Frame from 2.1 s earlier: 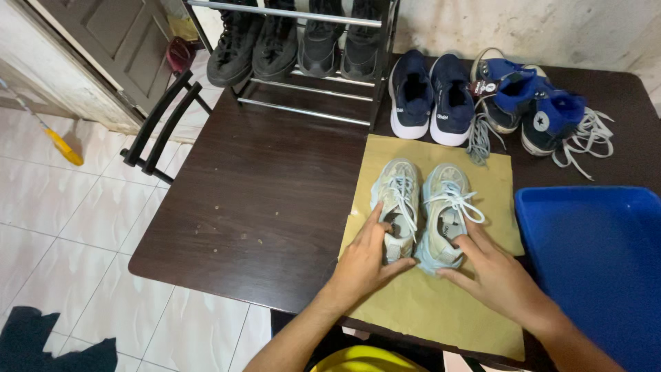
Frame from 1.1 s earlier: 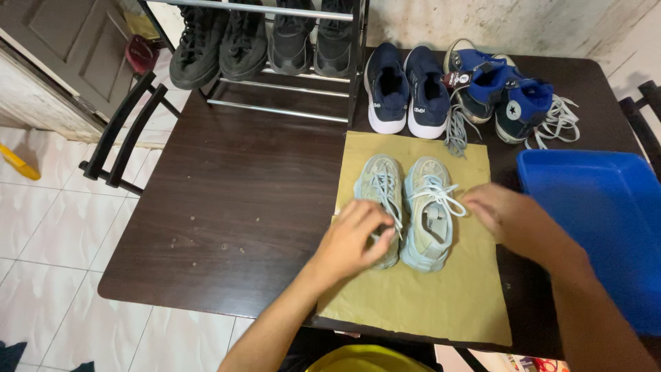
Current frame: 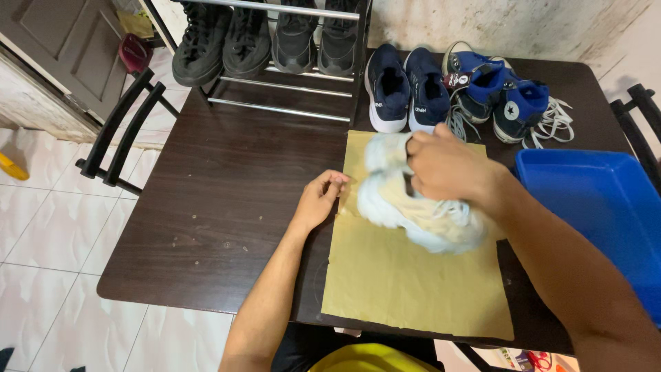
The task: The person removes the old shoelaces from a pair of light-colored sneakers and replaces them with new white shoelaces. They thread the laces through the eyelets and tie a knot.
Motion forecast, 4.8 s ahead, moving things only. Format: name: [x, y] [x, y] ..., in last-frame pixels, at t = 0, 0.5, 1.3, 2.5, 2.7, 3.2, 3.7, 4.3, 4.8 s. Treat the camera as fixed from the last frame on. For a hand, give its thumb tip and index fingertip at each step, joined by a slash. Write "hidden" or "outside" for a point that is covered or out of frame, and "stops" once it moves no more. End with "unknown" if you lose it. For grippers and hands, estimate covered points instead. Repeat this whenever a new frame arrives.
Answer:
light-colored sneaker: [398, 155] [426, 221] [439, 218] [506, 256] [506, 253] [502, 257] [503, 259] [500, 263] [499, 266]
light-colored sneaker: [421, 213] [378, 208] [399, 209] stops
white shoelace: [398, 194] [398, 194] [398, 194] [525, 239] [524, 239] [533, 236] [519, 255] [512, 258] [515, 248]
left hand: [340, 179]/[347, 181] [355, 189]/[357, 179] [434, 201]/[444, 188] [502, 231]/[518, 216] [499, 230]/[515, 213] [497, 231]/[506, 219] [507, 251]/[517, 233] [513, 245]/[512, 236] [493, 206]/[499, 209]
right hand: [418, 183]/[422, 175] [401, 175]/[411, 175] [457, 183]/[455, 187] [511, 282]/[521, 288] [536, 298]/[539, 300] outside [587, 355]/[573, 343] [538, 260]/[525, 236] [535, 247]/[522, 234]

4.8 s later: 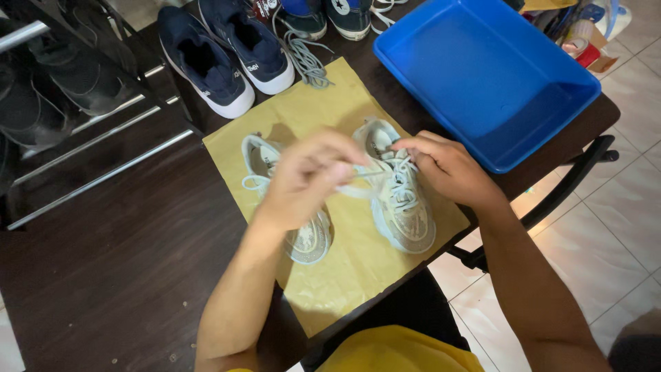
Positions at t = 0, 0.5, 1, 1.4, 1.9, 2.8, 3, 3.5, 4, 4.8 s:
light-colored sneaker: [400, 187] [390, 185] [384, 179] [364, 185] [342, 207] [331, 226] [336, 234] [339, 221] [324, 202] [337, 216]
light-colored sneaker: [286, 199] [286, 199] [276, 190] [177, 249] [157, 271] [148, 288] stops
white shoelace: [397, 179] [382, 182] [382, 182] [382, 182] [342, 204] [340, 206] [346, 204] [340, 237] [324, 233] [352, 246]
left hand: [343, 170]/[353, 165] [148, 133]/[150, 128] [280, 184]/[265, 168] [172, 257]/[147, 249] [196, 253]/[141, 232] [311, 222]/[302, 218] [317, 226]/[304, 224] [311, 222]/[289, 217] [268, 233]/[247, 225] [342, 222]/[331, 208]
right hand: [416, 153]/[398, 146] [407, 150]/[394, 143] [393, 146]/[393, 141] [372, 146]/[374, 148] [346, 168]/[337, 169] [471, 82]/[466, 112] [461, 86]/[446, 107] [327, 180]/[313, 179] [329, 162]/[322, 164] [336, 175]/[332, 184]

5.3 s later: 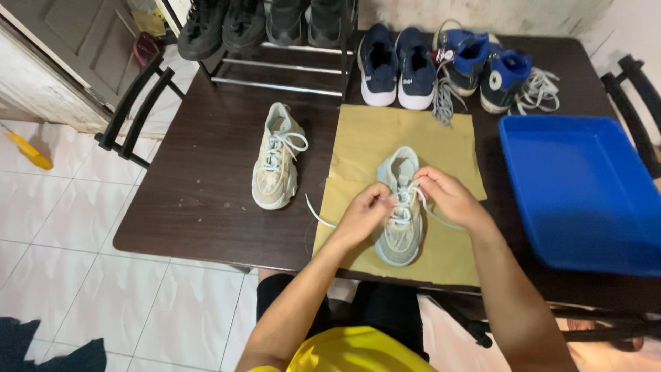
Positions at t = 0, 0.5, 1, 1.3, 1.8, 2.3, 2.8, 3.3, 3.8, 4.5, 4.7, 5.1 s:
light-colored sneaker: [400, 207] [389, 207] [398, 203] [396, 200] [386, 205] [385, 204] [386, 204] [387, 205] [384, 201] [385, 204] [386, 201] [392, 197]
white shoelace: [403, 204] [388, 197] [400, 192] [398, 190] [390, 193] [390, 191] [390, 190] [394, 192] [381, 192] [385, 199] [384, 191] [385, 185]
left hand: [396, 198]/[393, 199] [377, 180]/[368, 193] [387, 186]/[390, 169] [383, 178]/[380, 174] [381, 186]/[381, 170] [384, 169]/[384, 168] [376, 179]/[377, 162] [378, 163]/[378, 158] [350, 184]/[357, 166] [377, 183]/[388, 168] [372, 178]/[378, 177] [373, 171]/[381, 172]
right hand: [422, 180]/[414, 184] [418, 183]/[409, 183] [414, 170]/[408, 169] [413, 169]/[408, 168] [407, 178]/[400, 179] [411, 182]/[404, 185] [410, 183]/[404, 184] [414, 184]/[406, 186] [408, 181]/[401, 177] [396, 190]/[396, 185] [408, 185]/[409, 185] [408, 173]/[408, 153]

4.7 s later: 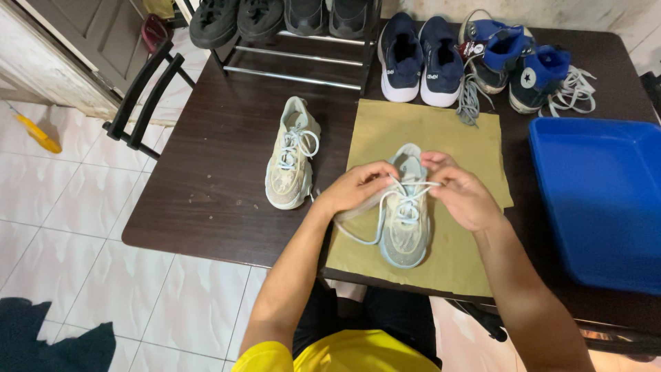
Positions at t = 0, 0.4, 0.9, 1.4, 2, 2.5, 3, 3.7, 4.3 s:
white shoelace: [407, 197] [409, 192] [411, 195] [410, 196] [417, 193] [412, 198] [424, 199] [404, 210] [406, 213]
left hand: [393, 181]/[399, 180] [393, 174]/[401, 175] [395, 178]/[402, 179] [394, 179]/[409, 165] [396, 176]/[404, 174] [400, 180]/[406, 179] [395, 178]/[400, 176] [395, 187]/[395, 184] [394, 231]/[389, 224]
right hand: [431, 191]/[432, 191] [433, 178]/[434, 158] [475, 171]/[464, 171] [440, 176]/[437, 166] [479, 167]/[478, 173] [428, 186]/[426, 181] [517, 155]/[502, 158] [427, 184]/[421, 180] [428, 184]/[424, 183]

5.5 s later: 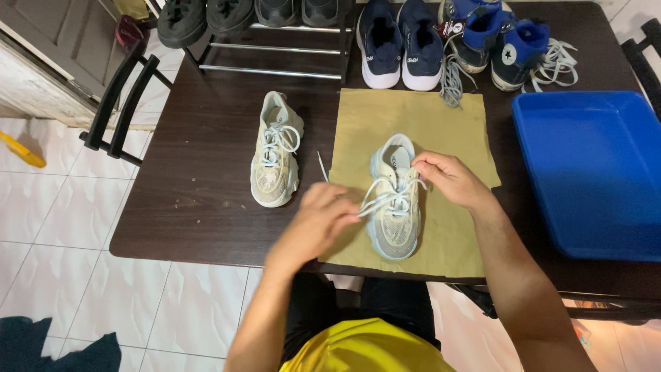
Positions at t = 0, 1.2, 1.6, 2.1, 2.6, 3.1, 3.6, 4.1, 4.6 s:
white shoelace: [386, 199] [382, 200] [391, 198] [395, 197] [399, 200] [398, 201] [402, 200] [406, 200] [401, 201]
left hand: [356, 223]/[356, 214] [316, 207]/[312, 194] [382, 164]/[393, 154] [383, 167]/[388, 163] stops
right hand: [418, 167]/[411, 174] [420, 164]/[417, 173] [419, 165]/[414, 169] [404, 200]/[406, 193] [431, 171]/[425, 173] [425, 218]/[425, 213] [436, 190]/[435, 183] [451, 225]/[452, 222] [408, 208]/[411, 193]

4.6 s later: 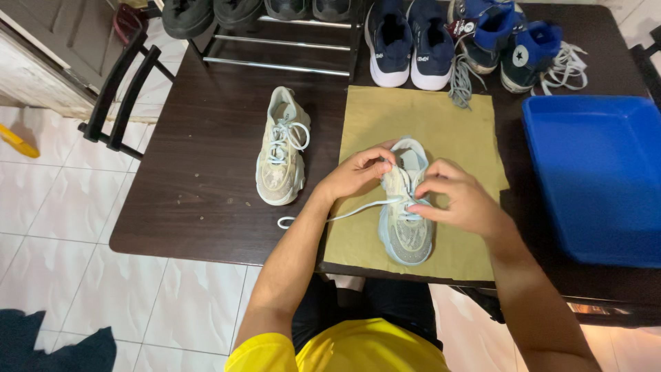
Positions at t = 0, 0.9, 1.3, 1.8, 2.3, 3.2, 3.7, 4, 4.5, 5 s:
left hand: [389, 166]/[394, 166] [391, 166]/[398, 164] [410, 203]/[409, 193] [405, 209]/[407, 196] [403, 207]/[397, 201] [408, 206]/[402, 199] [409, 204]/[411, 194] [400, 202]/[401, 193] [409, 204]/[408, 196] [403, 213]/[401, 192]
right hand: [415, 211]/[419, 196] [469, 151]/[478, 129] [424, 170]/[416, 162] [425, 179]/[428, 180] [426, 179]/[427, 180] [426, 180]/[423, 178] [427, 181]/[427, 186] [427, 182]/[422, 182] [427, 177]/[424, 181] [424, 177]/[418, 177]

